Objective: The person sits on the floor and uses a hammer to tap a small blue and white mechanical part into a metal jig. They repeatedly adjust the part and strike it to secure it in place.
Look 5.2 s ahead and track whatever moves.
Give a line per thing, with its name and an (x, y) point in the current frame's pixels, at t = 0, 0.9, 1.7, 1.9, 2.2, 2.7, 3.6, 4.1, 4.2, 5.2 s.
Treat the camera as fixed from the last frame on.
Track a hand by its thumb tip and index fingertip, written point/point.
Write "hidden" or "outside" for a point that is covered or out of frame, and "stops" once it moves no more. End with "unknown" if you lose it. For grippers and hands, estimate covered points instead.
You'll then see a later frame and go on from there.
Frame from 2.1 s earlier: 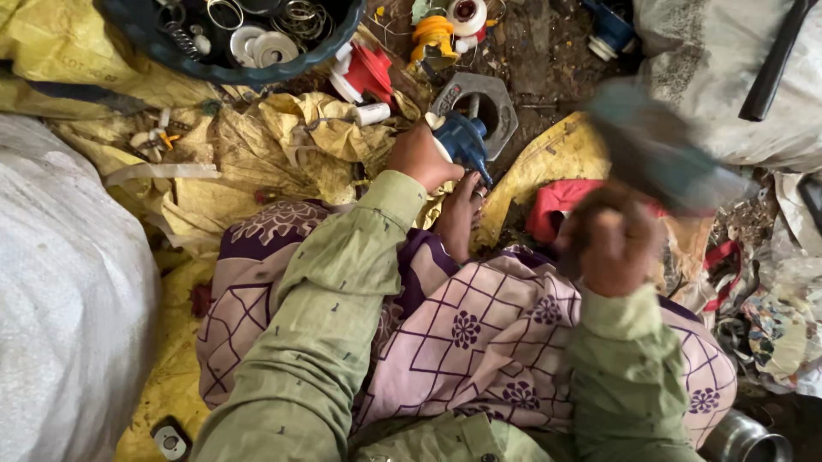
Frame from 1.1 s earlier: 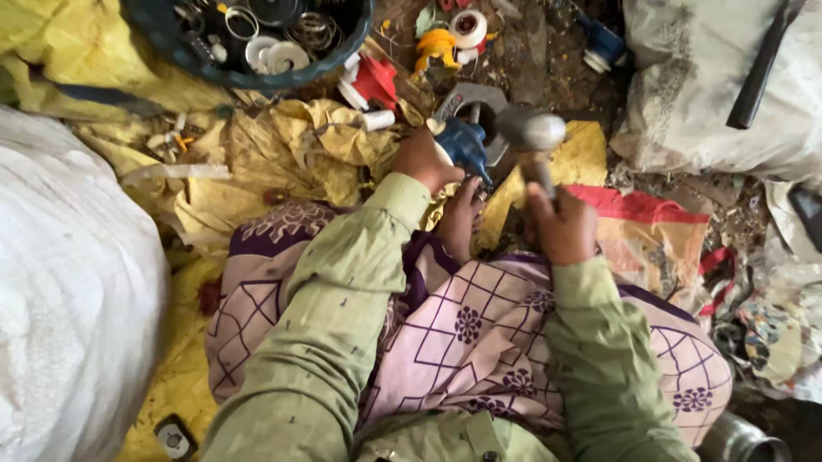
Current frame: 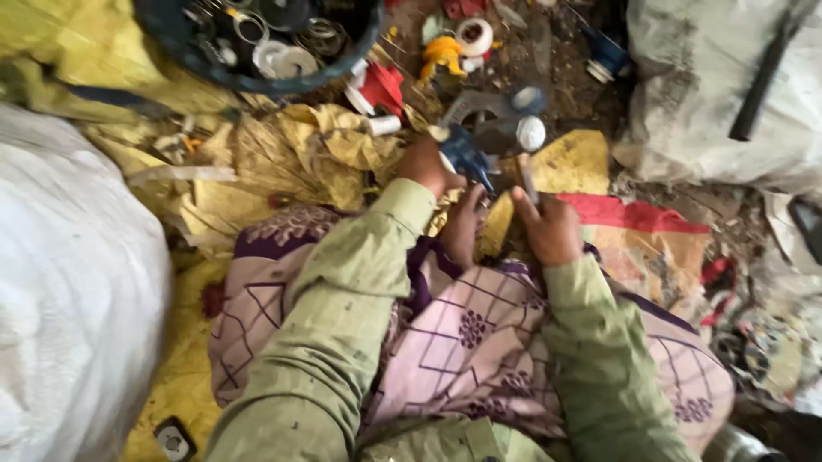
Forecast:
hammer with wooden handle: (520, 144) (551, 162) (535, 161) (511, 158) (625, 172) (673, 179) (483, 186) (497, 162) (498, 167) (585, 163)
blue gas regulator with white knob: (462, 154) (461, 154) (460, 152) (460, 155) (459, 155) (459, 151) (446, 151) (459, 153) (460, 158) (462, 141)
left hand: (464, 178)/(436, 142) (456, 173)/(446, 129) (460, 177)/(439, 151) (462, 177)/(439, 151) (462, 179)/(438, 148) (464, 176)/(439, 151) (463, 172)/(445, 141) (460, 181)/(437, 129) (460, 186)/(432, 125) (462, 168)/(440, 132)
right hand: (516, 195)/(530, 204) (541, 198)/(557, 205) (522, 204)/(532, 209) (509, 194)/(527, 212) (554, 205)/(553, 208) (578, 217)/(569, 226) (489, 207)/(512, 216) (507, 203)/(524, 217) (496, 199)/(519, 212) (539, 199)/(537, 217)

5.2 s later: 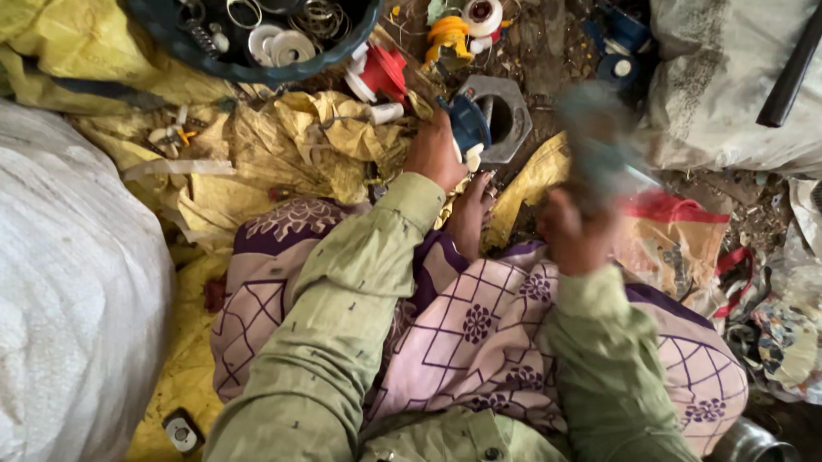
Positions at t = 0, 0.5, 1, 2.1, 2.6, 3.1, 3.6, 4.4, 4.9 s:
hammer with wooden handle: (597, 154) (685, 162) (644, 159) (636, 162) (524, 147) (611, 142) (616, 118) (574, 130) (576, 132)
blue gas regulator with white knob: (467, 128) (461, 133) (480, 125) (452, 131) (450, 137) (448, 144) (451, 139) (450, 154) (451, 139)
left hand: (467, 158)/(444, 119) (478, 172)/(442, 122) (487, 154)/(464, 100) (452, 164)/(434, 133) (453, 162)/(434, 133) (454, 148)/(438, 134) (457, 159)/(439, 132) (445, 176)/(437, 135) (452, 168)/(421, 116)
right hand: (547, 192)/(545, 211) (605, 201)/(587, 213) (602, 203)/(581, 204) (598, 199)/(579, 199) (521, 192)/(528, 187) (555, 186)/(553, 188) (570, 173)/(563, 191) (559, 169)/(548, 190) (560, 169)/(551, 188)

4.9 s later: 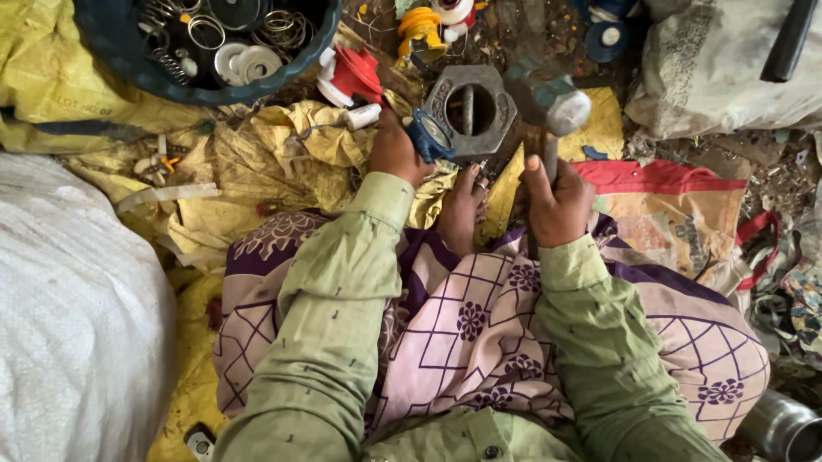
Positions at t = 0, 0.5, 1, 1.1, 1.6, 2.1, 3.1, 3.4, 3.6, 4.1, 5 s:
hammer with wooden handle: (548, 115) (471, 138) (536, 123) (453, 135) (535, 130) (560, 96) (470, 142) (553, 111) (576, 162) (544, 206) (540, 244)
blue gas regulator with white knob: (430, 135) (427, 142) (429, 144) (424, 142) (434, 146) (427, 130) (427, 147) (432, 151) (435, 163) stops
bunch of broken blue casing pieces: hidden hidden hidden hidden hidden hidden hidden hidden hidden (409, 113) (442, 120)
left hand: (435, 164)/(396, 116) (421, 143)/(406, 138) (422, 151)/(406, 137) (418, 143)/(404, 136) (428, 161)/(408, 134) (411, 127)/(400, 107) (416, 138)/(400, 126) (406, 150)/(397, 135) (407, 142)/(399, 126) (431, 113)/(420, 106) (463, 113)/(465, 112)
right hand: (535, 157)/(530, 177) (479, 182)/(496, 177) (501, 166)/(510, 162) (470, 173)/(490, 175) (517, 173)/(527, 180) (545, 161)/(546, 175) (475, 177)/(501, 189) (542, 159)/(557, 180) (569, 191)/(607, 197) (551, 252)/(571, 220) (585, 145)/(592, 140)

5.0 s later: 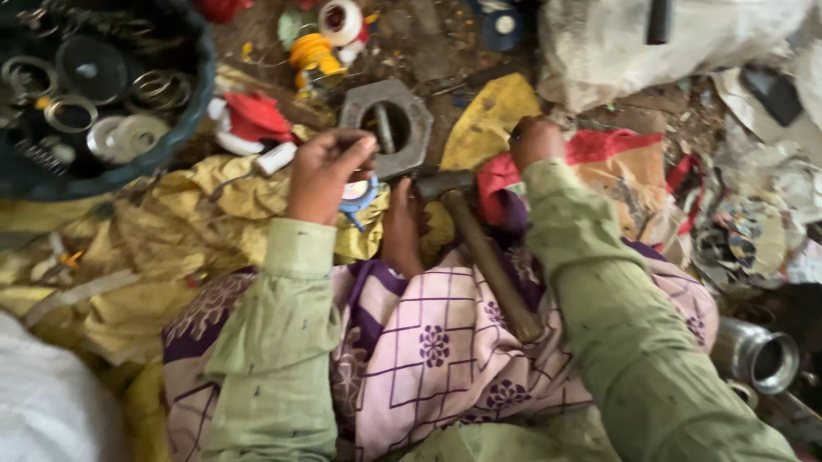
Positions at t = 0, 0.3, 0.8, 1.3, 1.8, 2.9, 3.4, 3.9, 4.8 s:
bunch of broken blue casing pieces: (347, 151) (340, 137) (251, 136) (255, 148) (274, 148) (293, 150) (300, 154) (298, 163) (305, 163)
left hand: (366, 141)/(370, 138) (324, 117)/(359, 126) (219, 115)/(243, 114) (227, 116)/(249, 123) (235, 120)/(266, 115) (263, 117)/(300, 115) (278, 116)/(304, 125) (271, 122)/(303, 126) (280, 126)/(306, 129)
right hand: (507, 136)/(513, 131) (477, 111)/(484, 99) (446, 107)/(454, 98) (321, 135)/(329, 121) (349, 77)/(358, 58) (421, 9)/outside outside outside (402, 23)/(401, 10)

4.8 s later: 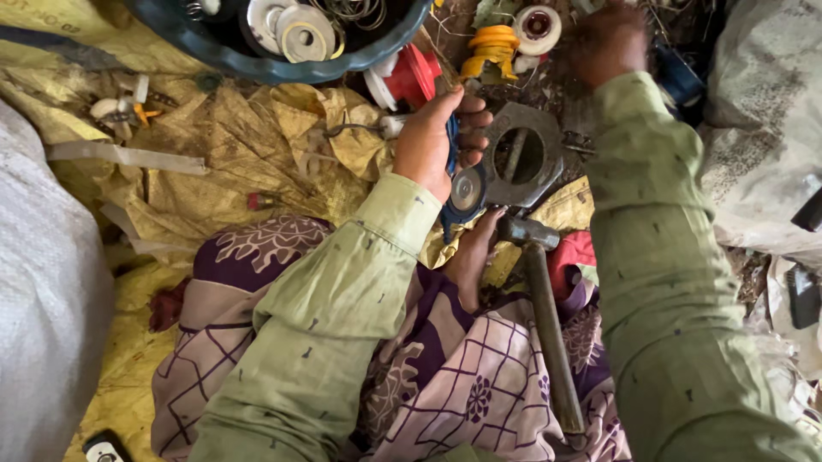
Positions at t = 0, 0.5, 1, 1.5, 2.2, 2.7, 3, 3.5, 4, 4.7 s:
right hand: (576, 44)/(583, 32) (597, 67)/(607, 62) (606, 64)/(612, 53) (614, 95)/(622, 91) (531, 213)/(542, 201) (533, 208)/(541, 199) (517, 205)/(541, 201) (538, 192)/(552, 186) (530, 192)/(541, 184) (551, 192)/(560, 187)

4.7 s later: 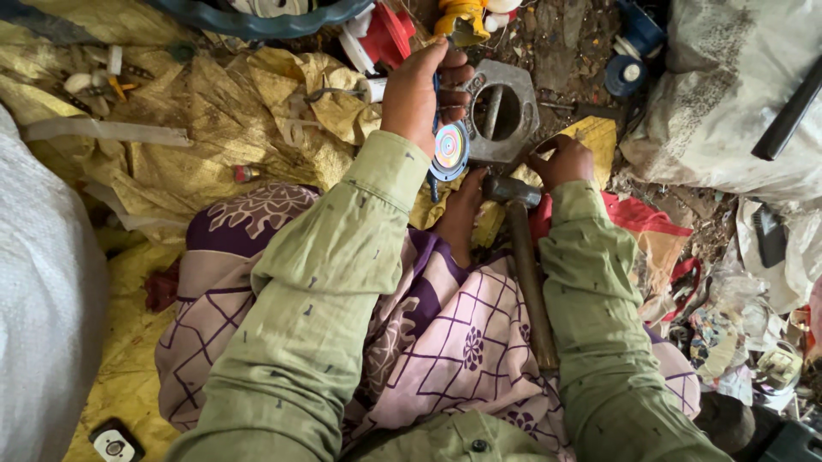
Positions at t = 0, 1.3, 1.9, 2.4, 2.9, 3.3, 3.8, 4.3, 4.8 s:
blue gas regulator with white knob: (448, 149) (448, 149) (448, 149) (448, 149) (448, 149) (448, 149) (462, 152) (564, 220) (539, 225)
bunch of broken blue casing pieces: (437, 95) (455, 84) (484, 129) (521, 137) hidden hidden hidden hidden hidden
left hand: (438, 45)/(456, 62) (446, 22)/(476, 45) (473, 72)/(522, 87) (493, 67)/(509, 59) (442, 30)/(457, 43) (466, 87)/(449, 81) (443, 171)/(468, 118) (570, 267)/(622, 188) (573, 224)/(584, 203)
right hand: (532, 159)/(541, 153) outside/(733, 15) (663, 146)/(606, 100) (573, 76)/(523, 44) outside (639, 178)/(604, 171) (585, 174)/(558, 172) (594, 170)/(556, 171) (586, 178)/(546, 177)

